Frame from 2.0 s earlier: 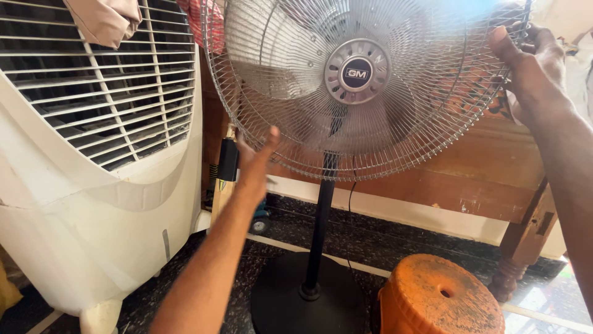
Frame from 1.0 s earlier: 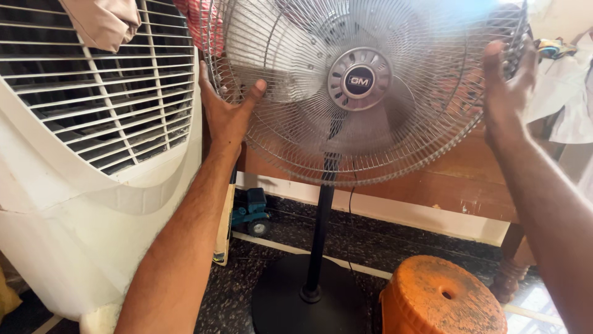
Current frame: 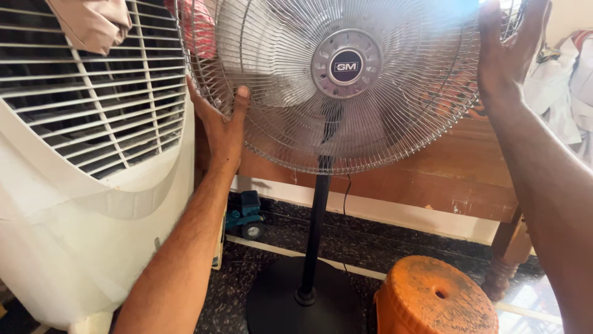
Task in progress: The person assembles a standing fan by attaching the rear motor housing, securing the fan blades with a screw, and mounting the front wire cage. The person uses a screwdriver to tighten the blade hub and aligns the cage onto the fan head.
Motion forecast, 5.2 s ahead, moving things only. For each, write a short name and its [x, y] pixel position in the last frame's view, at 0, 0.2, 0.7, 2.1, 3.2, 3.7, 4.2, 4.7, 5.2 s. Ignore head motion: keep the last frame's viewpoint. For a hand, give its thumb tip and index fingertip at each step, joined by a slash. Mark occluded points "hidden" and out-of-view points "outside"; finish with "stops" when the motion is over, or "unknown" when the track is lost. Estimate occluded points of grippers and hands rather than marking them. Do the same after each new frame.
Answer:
round wire front fan cage with GM badge: [346, 65] [345, 73] [347, 66] [344, 71] [350, 71] [345, 72] [341, 75] [336, 79] [341, 83]
left hand: [248, 96]/[187, 80] [251, 105]/[195, 92] [251, 101]/[194, 94] [289, 160]/[261, 161] [309, 156]/[273, 160] [304, 156]/[272, 157] [300, 158]/[264, 159] [297, 161]/[263, 162] [295, 161]/[264, 160]
right hand: [488, 15]/outside [480, 14]/outside [484, 23]/[503, 6] [482, 18]/[498, 4] [453, 18]/outside unknown

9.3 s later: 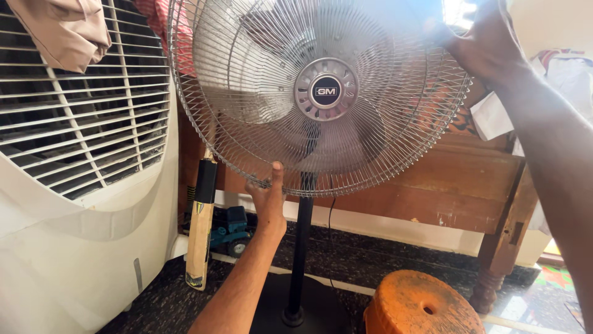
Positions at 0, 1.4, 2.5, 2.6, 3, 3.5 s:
right hand: [429, 30]/outside [304, 158]/[313, 100] stops

